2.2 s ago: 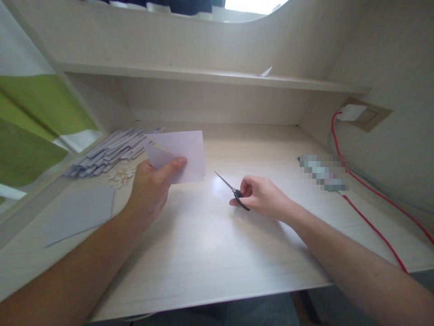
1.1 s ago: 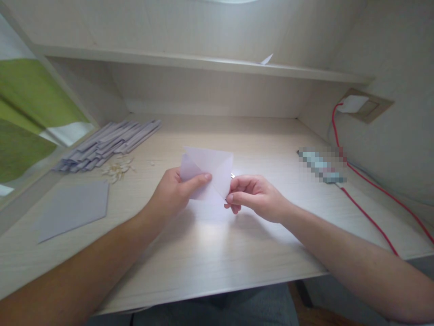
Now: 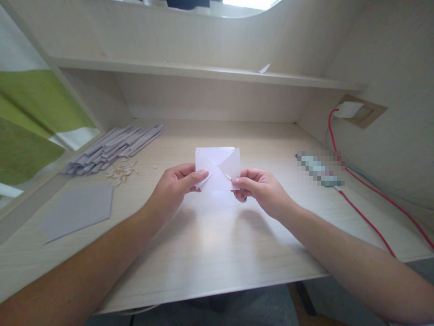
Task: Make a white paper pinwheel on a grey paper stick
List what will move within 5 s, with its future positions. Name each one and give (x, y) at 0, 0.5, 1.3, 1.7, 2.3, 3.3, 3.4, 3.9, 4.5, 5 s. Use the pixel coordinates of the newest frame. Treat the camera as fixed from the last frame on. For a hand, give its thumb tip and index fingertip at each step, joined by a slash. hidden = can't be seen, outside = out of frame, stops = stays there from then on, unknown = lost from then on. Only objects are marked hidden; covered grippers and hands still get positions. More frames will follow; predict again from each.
white creased paper square: (218, 168) (212, 176) (211, 178) (207, 177) stops
right hand: (232, 182)/(237, 188) (226, 190)/(228, 193) (225, 193)/(227, 196) (226, 194)/(227, 189) (228, 192)/(233, 189) (229, 191)/(227, 189) (229, 191)/(228, 189) (230, 191)/(229, 188) (229, 190)/(234, 186) (230, 188)/(239, 177)

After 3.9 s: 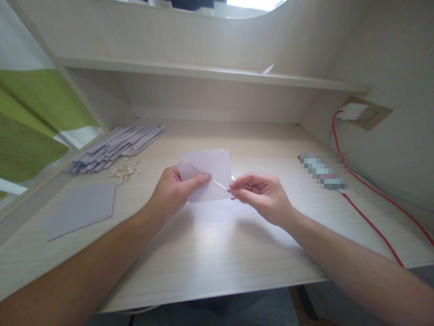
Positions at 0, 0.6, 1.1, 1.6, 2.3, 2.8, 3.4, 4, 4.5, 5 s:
white creased paper square: (206, 175) (207, 176) (208, 177) (207, 177) (201, 169) (196, 165) (195, 165) (188, 158) (183, 152) (183, 153)
black-handled scissors: (234, 179) (234, 179) (234, 179) (234, 179) (241, 190) (241, 185) (243, 184) (243, 172) (240, 186) (239, 185)
left hand: (213, 177)/(210, 177) (215, 178)/(210, 180) (214, 180)/(211, 182) (214, 180)/(211, 182) (206, 169)/(204, 169) (202, 165)/(200, 164) (200, 165)/(199, 162) (193, 155)/(191, 150) (189, 151)/(184, 144) (190, 153)/(184, 144)
right hand: (232, 192)/(231, 189) (231, 191)/(237, 187) (232, 189)/(241, 179) (233, 189)/(240, 181) (250, 200)/(258, 203) (247, 196)/(254, 196) (251, 189)/(253, 192) (236, 184)/(247, 185) (235, 204)/(246, 196) (232, 202)/(247, 197)

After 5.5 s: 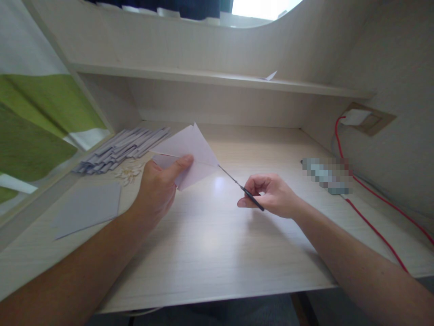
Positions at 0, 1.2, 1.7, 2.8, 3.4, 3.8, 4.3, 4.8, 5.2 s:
white creased paper square: (189, 158) (204, 172) (211, 182) (211, 182) (216, 190) (218, 194) (219, 198) stops
left hand: (195, 155)/(189, 146) (208, 173)/(204, 175) (216, 183)/(213, 180) (216, 183)/(213, 180) (222, 191)/(221, 189) (224, 191)/(222, 194) (225, 192)/(220, 197) stops
right hand: (237, 206)/(251, 200) (249, 188)/(253, 190) (232, 199)/(232, 190) (232, 202)/(232, 200) (241, 182)/(240, 175) (240, 183)/(238, 179) (238, 187)/(238, 179) (234, 194)/(237, 184) (239, 184)/(240, 181)

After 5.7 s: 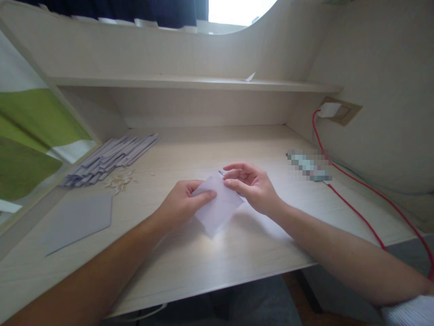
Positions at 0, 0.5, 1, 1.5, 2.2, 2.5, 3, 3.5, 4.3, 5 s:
white creased paper square: (217, 204) (219, 210) (218, 211) (219, 210) (220, 191) (217, 197) (219, 205) (222, 208) (222, 209) (226, 184)
left hand: (218, 194)/(216, 200) (220, 199)/(218, 208) (221, 196)/(222, 203) (219, 199)/(220, 206) (213, 186)/(211, 189) (215, 184)/(211, 192) (215, 186)/(213, 179) (219, 191)/(216, 188) (216, 189)/(213, 195) (214, 186)/(210, 191)
right hand: (225, 182)/(224, 172) (225, 183)/(221, 180) (219, 192)/(218, 187) (223, 187)/(223, 190) (237, 170)/(243, 167) (230, 178)/(232, 176) (220, 200)/(220, 201) (221, 202)/(222, 204) (221, 203)/(226, 206) (228, 178)/(227, 178)

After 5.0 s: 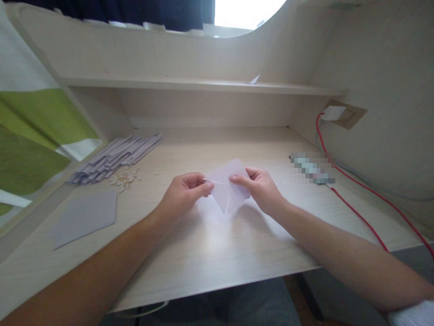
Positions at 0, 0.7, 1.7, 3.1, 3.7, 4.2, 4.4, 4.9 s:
white creased paper square: (229, 185) (220, 190) (106, 143) (102, 142) (178, 172) (208, 194) (205, 198) (207, 199)
tiny white paper piece: (157, 173) (157, 173) (150, 178) hidden hidden hidden hidden hidden
left hand: (216, 186)/(213, 191) (217, 188)/(217, 192) (102, 142)/(103, 140) (97, 140)/(100, 143) (177, 170)/(179, 170) (208, 192)/(209, 192) (206, 196)/(205, 193) (207, 196)/(205, 193)
right hand: (231, 178)/(230, 179) (224, 188)/(224, 188) (158, 176)/(162, 174) (137, 180)/(142, 175) (213, 167)/(208, 165) (233, 174)/(237, 173) (237, 181)/(241, 180) (230, 195)/(230, 192)

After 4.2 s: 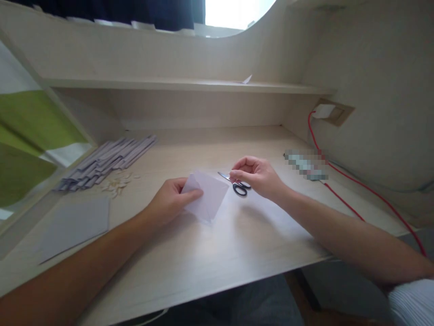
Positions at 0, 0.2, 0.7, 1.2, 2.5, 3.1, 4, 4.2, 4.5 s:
white creased paper square: (205, 196) (202, 200) (204, 201) (204, 216) (198, 225) (200, 222) (198, 207) stops
left hand: (205, 194)/(205, 194) (203, 198)/(202, 195) (204, 198)/(202, 195) (208, 203)/(208, 201) (206, 204)/(209, 211) (203, 201)/(203, 206) (203, 200)/(200, 203) stops
right hand: (230, 174)/(234, 173) (234, 182)/(238, 180) (227, 196)/(227, 193) (222, 207)/(226, 213) (225, 197)/(220, 199) (218, 213)/(223, 219) (229, 195)/(224, 189) (227, 197)/(224, 196) (226, 199)/(222, 198)

